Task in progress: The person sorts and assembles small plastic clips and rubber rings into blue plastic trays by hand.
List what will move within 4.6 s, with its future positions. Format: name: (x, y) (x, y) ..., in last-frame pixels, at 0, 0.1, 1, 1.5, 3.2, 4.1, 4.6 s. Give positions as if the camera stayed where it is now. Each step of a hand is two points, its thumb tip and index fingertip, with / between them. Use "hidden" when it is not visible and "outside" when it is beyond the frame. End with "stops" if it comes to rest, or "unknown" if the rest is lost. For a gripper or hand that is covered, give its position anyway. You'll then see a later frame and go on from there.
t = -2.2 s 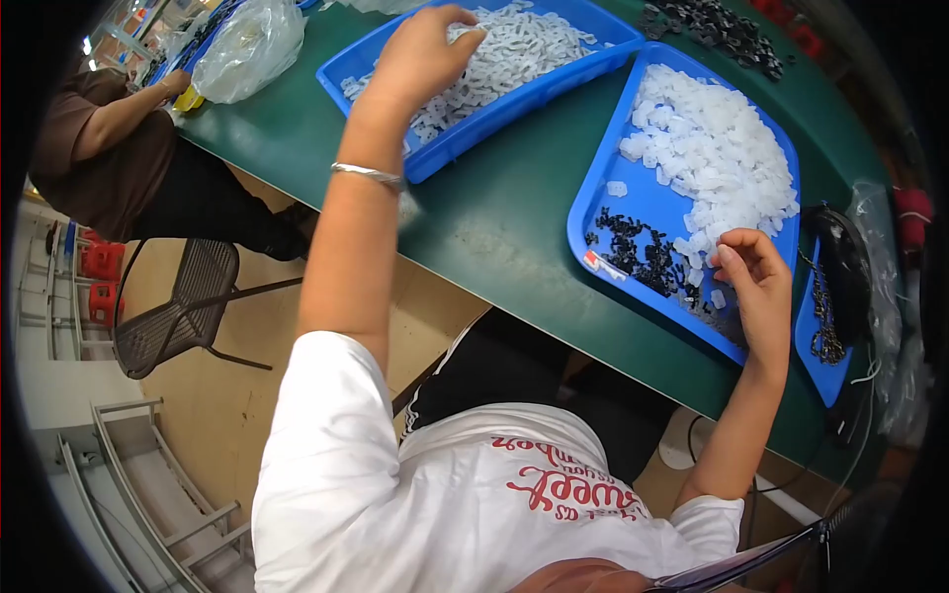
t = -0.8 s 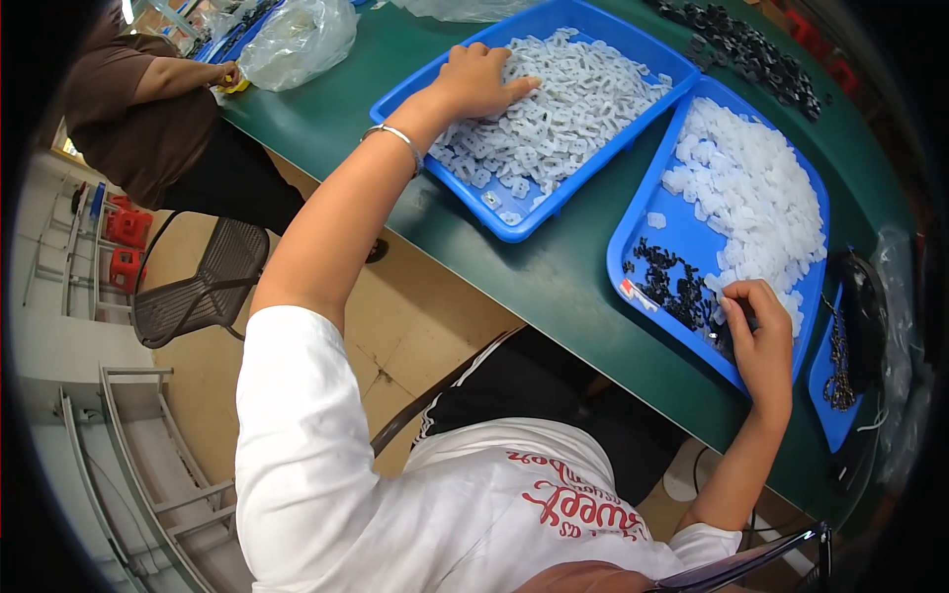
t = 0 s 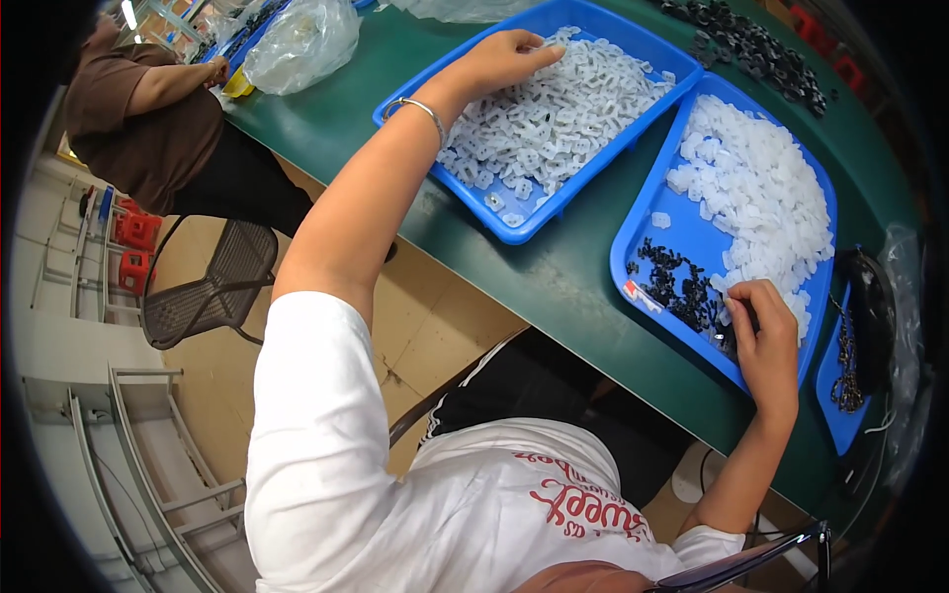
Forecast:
left hand: (562, 54)/(539, 47) (582, 50)/(563, 43) (528, 173)/(536, 90) (549, 123)/(548, 114) (505, 89)/(513, 89) (650, 319)/(657, 317) (792, 236)/(797, 231)

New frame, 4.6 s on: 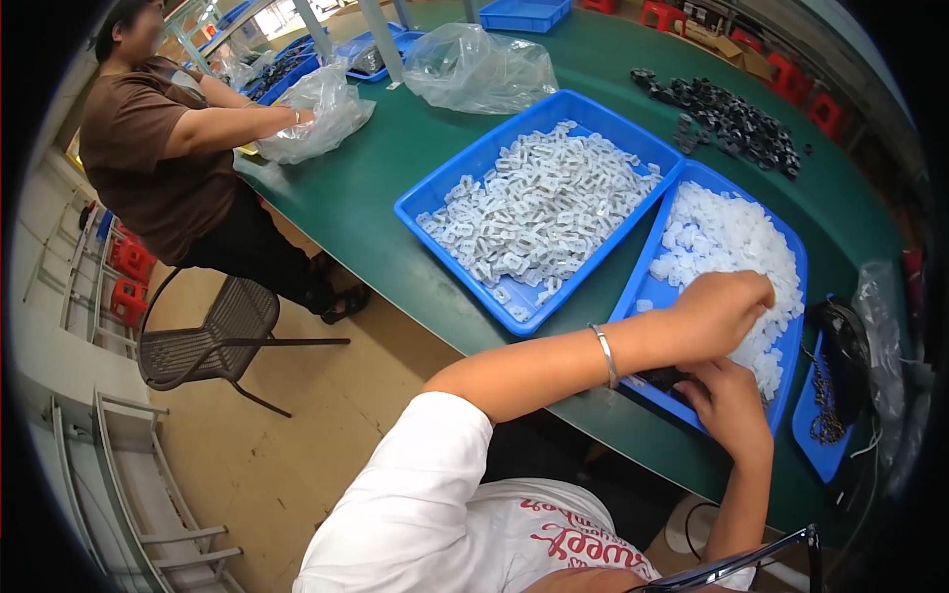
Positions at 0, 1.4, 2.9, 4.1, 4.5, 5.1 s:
left hand: (757, 309)/(762, 303) (729, 319)/(733, 314) (725, 314)/(728, 312) (718, 314)/(727, 313) (720, 320)/(731, 319) (727, 320)/(736, 318)
right hand: (687, 385)/(690, 372) (724, 419)/(730, 404) (711, 394)/(716, 387) (718, 397)/(721, 391) (723, 401)/(726, 399) (756, 359)/(752, 351)

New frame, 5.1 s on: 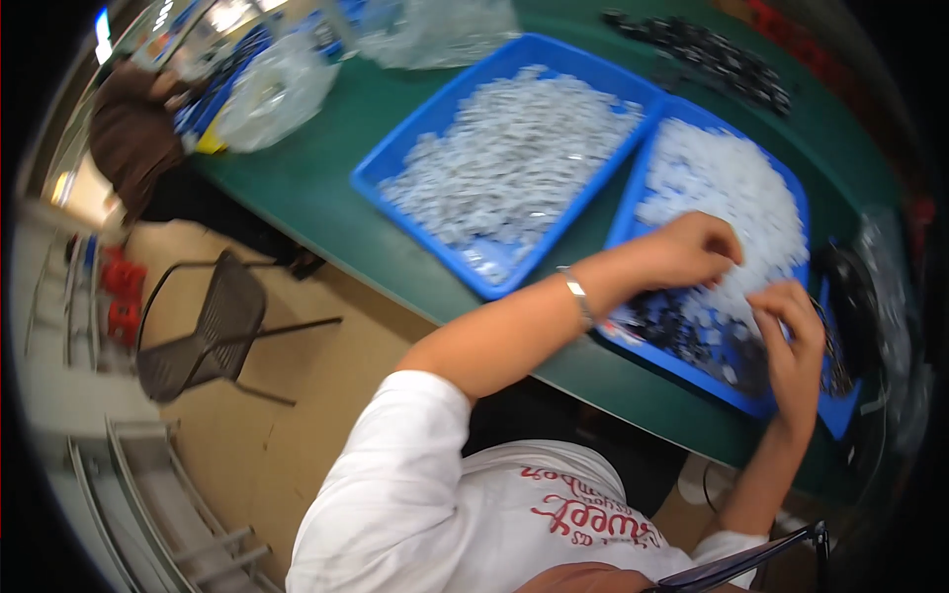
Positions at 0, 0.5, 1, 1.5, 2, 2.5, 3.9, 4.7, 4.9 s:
left hand: (727, 268)/(736, 266) (721, 268)/(732, 256) (722, 275)/(732, 262) (724, 274)/(730, 262) (722, 273)/(728, 260) (723, 273)/(729, 262) (683, 314)/(686, 300) (692, 303)/(696, 294) (693, 295)/(696, 286)
right hand: (762, 313)/(757, 304) (739, 281)/(742, 270) (734, 286)/(738, 276) (732, 285)/(732, 278) (736, 287)/(733, 278) (737, 286)/(734, 278) (708, 362)/(709, 347) (708, 338)/(709, 336) (708, 341)/(708, 341)

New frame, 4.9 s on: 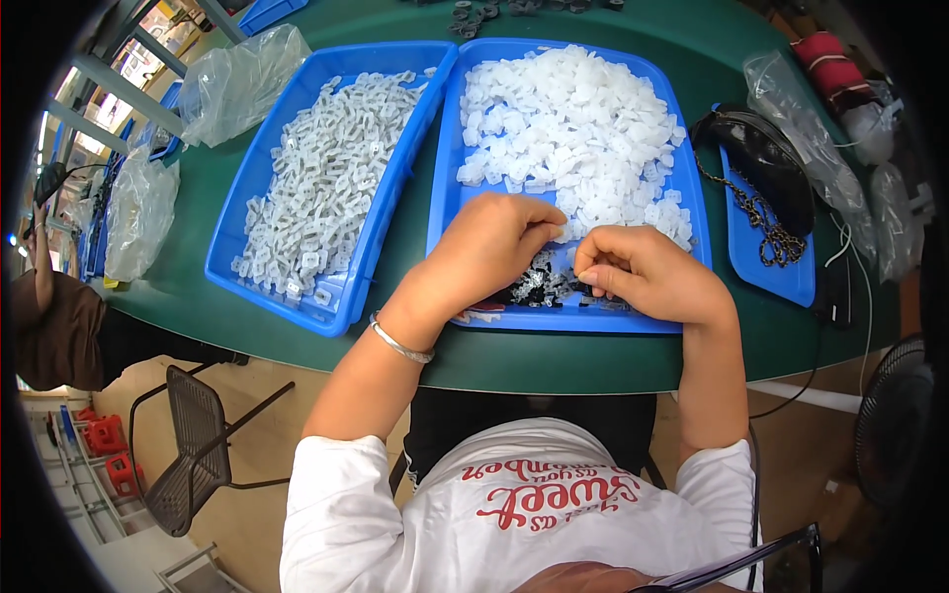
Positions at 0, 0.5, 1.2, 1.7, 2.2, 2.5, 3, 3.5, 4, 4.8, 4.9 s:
small translucent white plastic clip: (564, 233) (565, 211) (560, 205) (563, 204) (559, 202) (557, 198) (570, 203) (581, 205) (562, 195) (572, 213) (573, 214)
left hand: (553, 234)/(557, 222) (556, 215)/(558, 205) (549, 205)/(562, 194) (549, 205)/(563, 191) (549, 204)/(560, 192) (546, 202)/(559, 186) (561, 212)/(567, 191) (573, 223)/(577, 196) (560, 199)/(559, 178) (568, 214)/(570, 199) (570, 218)/(574, 202)
right hand: (591, 275)/(590, 275) (603, 290)/(596, 281) (553, 289)/(551, 278) (556, 291)/(559, 284) (548, 289)/(544, 278) (552, 281)/(551, 275) (585, 216)/(581, 206) (587, 215)/(595, 205) (597, 225)/(596, 210) (621, 266)/(621, 251) (619, 266)/(620, 252)

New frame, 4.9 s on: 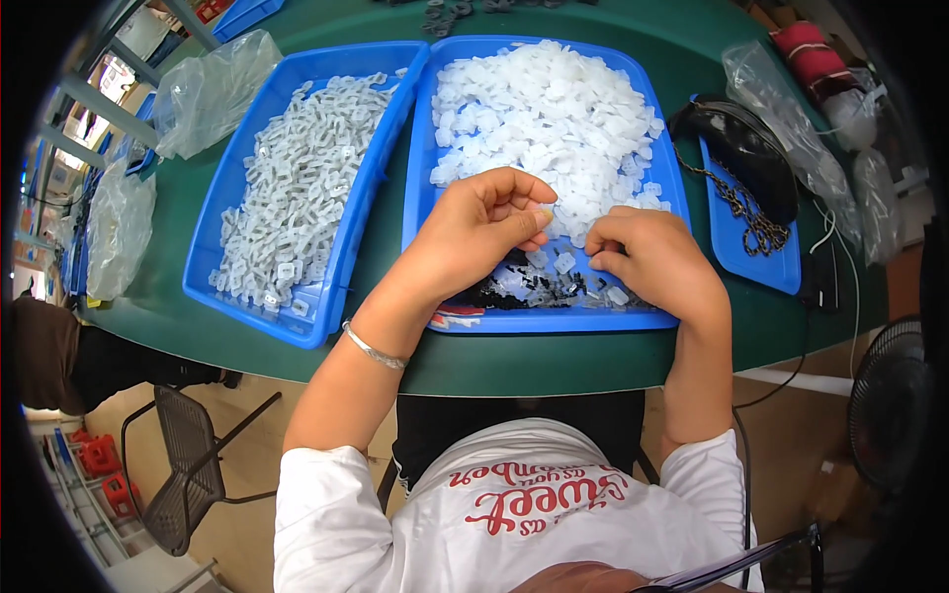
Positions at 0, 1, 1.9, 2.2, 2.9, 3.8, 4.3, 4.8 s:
left hand: (548, 217)/(551, 200) (544, 219)/(555, 205) (554, 223)/(566, 216) (553, 219)/(564, 211) (549, 216)/(558, 204) (550, 212)/(557, 195) stops
right hand: (600, 263)/(601, 249) (641, 272)/(643, 263) (583, 208)/(575, 197) (575, 221)/(570, 207) (575, 222)/(573, 211) (573, 210)/(575, 197) (567, 219)/(571, 208) (564, 216)/(567, 209)

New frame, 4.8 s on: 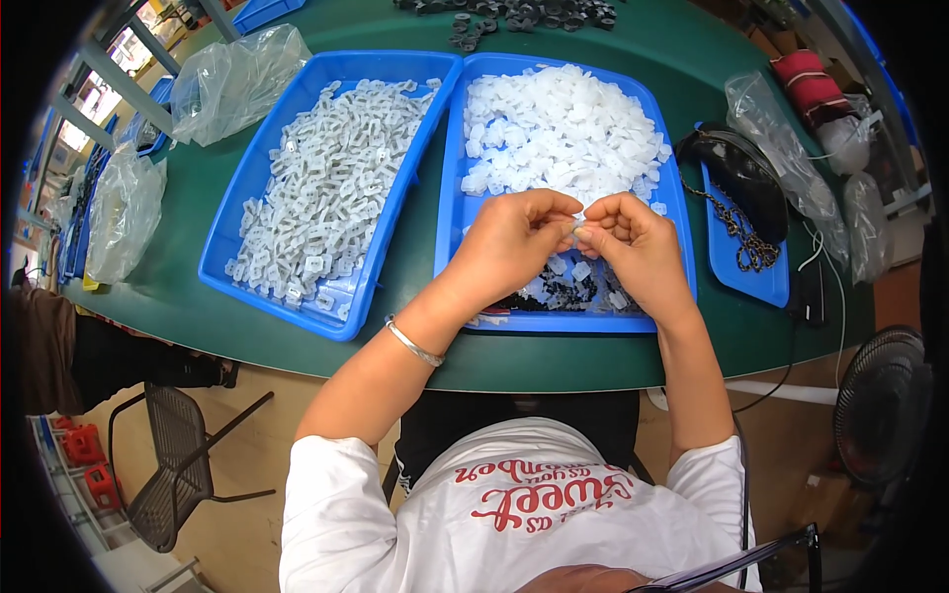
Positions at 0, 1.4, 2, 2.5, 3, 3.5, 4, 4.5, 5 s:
small translucent white plastic clip: hidden hidden hidden (559, 232) (546, 223) (562, 236) (562, 228) (566, 214) (547, 212)
left hand: (571, 225)/(573, 211) (470, 129)/(483, 118) (543, 257)/(556, 239) (553, 233)/(546, 225) (548, 227)/(550, 213) (551, 235)/(559, 223) (552, 229)/(556, 221) (558, 230)/(558, 214) (553, 223)/(553, 209)
right hand: (583, 229)/(585, 222) (597, 229)/(596, 222) (574, 298)/(575, 285) (576, 290)/(583, 288) (571, 287)/(572, 278) (583, 246)/(569, 234) (574, 237)/(577, 228) (570, 224)/(577, 204) (624, 233)/(620, 227)

